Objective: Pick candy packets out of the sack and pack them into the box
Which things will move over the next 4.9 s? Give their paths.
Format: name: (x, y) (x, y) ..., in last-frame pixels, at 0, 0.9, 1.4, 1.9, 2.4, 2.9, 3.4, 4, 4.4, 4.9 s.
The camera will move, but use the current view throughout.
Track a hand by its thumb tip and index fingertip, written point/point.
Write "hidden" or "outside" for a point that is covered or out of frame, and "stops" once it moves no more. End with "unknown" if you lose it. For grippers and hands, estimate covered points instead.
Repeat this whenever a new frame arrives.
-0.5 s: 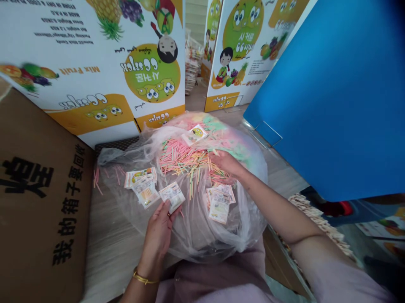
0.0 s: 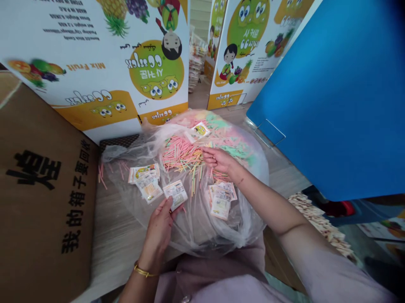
small printed candy packet: (175, 194) (172, 187) (177, 188) (184, 196) (195, 200) (182, 189) (178, 202) (164, 200) (182, 209) (177, 205)
bunch of candy sticks: (201, 151) (187, 172) (184, 171) (185, 174) (186, 176) (194, 168) (185, 179) (183, 184) (179, 189) (183, 181)
left hand: (173, 196)/(176, 194) (170, 192)/(171, 193) (171, 194)/(173, 193) (178, 196)/(181, 195) (188, 201)/(192, 204) (177, 191)/(180, 191) (181, 187)/(185, 187) (174, 188)/(173, 187) (175, 192)/(178, 192) (175, 190)/(177, 194)
right hand: (200, 149)/(204, 152) (179, 178)/(178, 174) (177, 174)/(184, 176) unknown

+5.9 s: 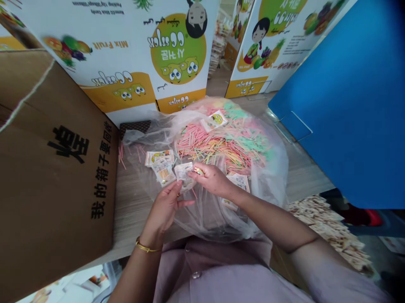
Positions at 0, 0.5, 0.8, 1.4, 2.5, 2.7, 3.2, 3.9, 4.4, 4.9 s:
small printed candy packet: (185, 174) (183, 176) (187, 176) (191, 176) (196, 177) (195, 177) (195, 182) (193, 180) (167, 176) (165, 175)
bunch of candy sticks: (198, 171) (203, 169) (197, 175) (214, 161) (205, 163) (200, 169) (195, 184) hidden hidden hidden
left hand: (185, 181)/(188, 180) (183, 180)/(184, 178) (185, 183)/(185, 180) (188, 183)/(189, 181) (191, 183)/(195, 178) (191, 181)/(195, 177) (192, 180)/(195, 175) (199, 187)/(196, 180) (163, 189)/(156, 188) (169, 184)/(164, 177)
right hand: (188, 173)/(194, 178) (194, 172)/(195, 170) (193, 179)/(192, 171) (206, 150)/(210, 167) (195, 156)/(189, 173) (195, 156)/(190, 170) (191, 160)/(183, 164) (190, 172)/(186, 168) (163, 172)/(163, 171) (163, 165)/(159, 160)

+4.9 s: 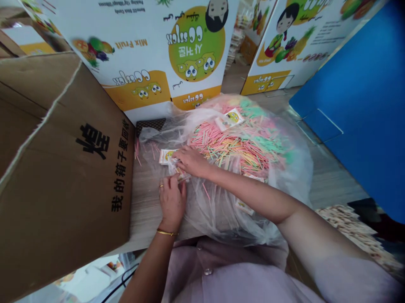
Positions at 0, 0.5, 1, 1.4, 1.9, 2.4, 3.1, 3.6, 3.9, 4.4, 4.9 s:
small printed candy packet: (245, 206) (245, 206) (245, 206) (245, 206) (248, 193) (226, 207) (228, 206) (196, 178) (196, 179) (198, 178) (205, 176)
left hand: (183, 181)/(178, 175) (184, 183)/(183, 174) (185, 183)/(183, 174) (192, 187)/(189, 176) (240, 210)/(237, 187) (218, 208)/(227, 205) (220, 210)/(228, 205) (202, 180)/(202, 178) (202, 181)/(201, 177) (198, 177)/(199, 176) (204, 178)/(205, 179)
right hand: (177, 163)/(173, 157) (192, 158)/(190, 158) (207, 180)/(210, 180) (253, 157)/(254, 156) (258, 186)/(256, 184) (220, 177)/(218, 177) (216, 149)/(216, 146) (225, 142)/(223, 139) (232, 131)/(231, 128) (208, 138)/(205, 137) (221, 133)/(219, 138)

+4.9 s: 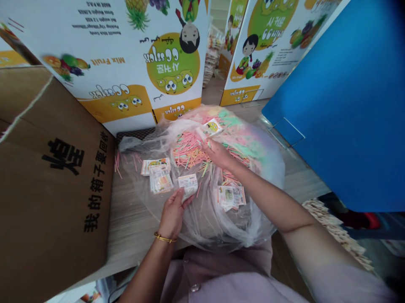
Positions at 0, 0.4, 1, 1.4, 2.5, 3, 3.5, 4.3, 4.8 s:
small printed candy packet: (188, 185) (187, 183) (190, 183) (195, 185) (198, 185) (199, 184) (197, 185) (198, 189) (194, 186)
bunch of candy sticks: (206, 141) (210, 158) (201, 169) (208, 163) (213, 166) (219, 164) (216, 166) (199, 172) (194, 188)
left hand: (186, 188)/(187, 188) (187, 187)/(186, 189) (186, 189)/(187, 187) (190, 191)/(191, 189) (192, 191)/(193, 188) (193, 191)/(194, 187) (191, 191)/(192, 188) (193, 191)/(196, 186) (195, 190)/(195, 185)
right hand: (200, 143)/(200, 148) (205, 145)/(214, 154) (190, 170)/(199, 177) (200, 155)/(198, 174) (208, 158)/(204, 177) (214, 155)/(210, 174) (210, 159)/(206, 175) (192, 166)/(182, 172) (190, 169)/(182, 174)

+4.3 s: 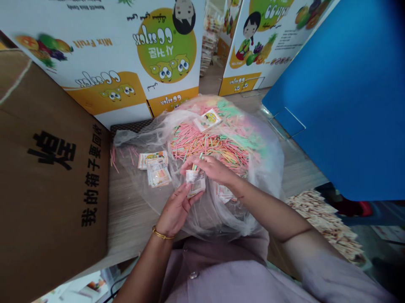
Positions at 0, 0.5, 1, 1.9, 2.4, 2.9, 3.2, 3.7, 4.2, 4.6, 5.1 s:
small printed candy packet: (196, 182) (191, 179) (188, 181) (186, 185) (170, 179) (160, 174) stops
small printed candy packet: (225, 192) (225, 192) (225, 192) (225, 192) (225, 192) (225, 192) (225, 192) (224, 183) (192, 187) (193, 185) (189, 182)
bunch of candy sticks: (197, 165) (192, 181) hidden hidden hidden hidden hidden hidden hidden hidden hidden
left hand: (191, 183)/(194, 179) (192, 183)/(192, 177) (191, 188)/(192, 181) (187, 193)/(188, 182) (170, 191)/(164, 186) (182, 197)/(173, 183) (193, 198)/(187, 183) (212, 202)/(214, 184) (191, 184)/(192, 181) (190, 186)/(189, 185) (186, 183)/(188, 181)
right hand: (189, 159)/(179, 165) (187, 161)/(179, 167) (187, 168)/(180, 166) (185, 166)/(187, 170) (168, 177)/(170, 178) (210, 157)/(211, 161) (236, 181)/(236, 178) (222, 193)/(222, 190) (227, 156)/(228, 153) (226, 155)/(224, 154) (230, 138)/(228, 142)

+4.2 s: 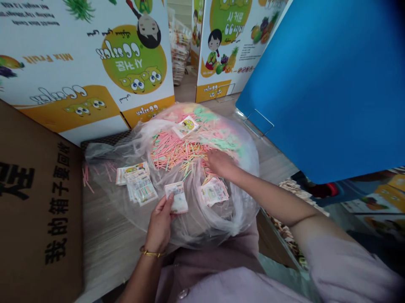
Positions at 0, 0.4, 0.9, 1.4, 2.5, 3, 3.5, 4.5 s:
small printed candy packet: (177, 197) (177, 195) (173, 192) (174, 194) (170, 189) (177, 188) (179, 188) (173, 192)
bunch of candy sticks: hidden hidden (212, 150) (203, 154) (174, 182) (185, 159) (184, 160) (171, 188)
left hand: (174, 194)/(176, 191) (174, 196)/(173, 196) (170, 194)/(172, 191) (170, 196)/(173, 194) (166, 195)/(168, 194) (170, 195)/(173, 191) (171, 197)/(175, 192) (168, 195)/(171, 190)
right hand: (208, 161)/(209, 157) (208, 159)/(207, 159) (209, 143)/(207, 148) (196, 144)/(195, 145) (173, 187)/(175, 182) (179, 145)/(183, 165) (180, 147)/(183, 168) (164, 174)/(155, 179)

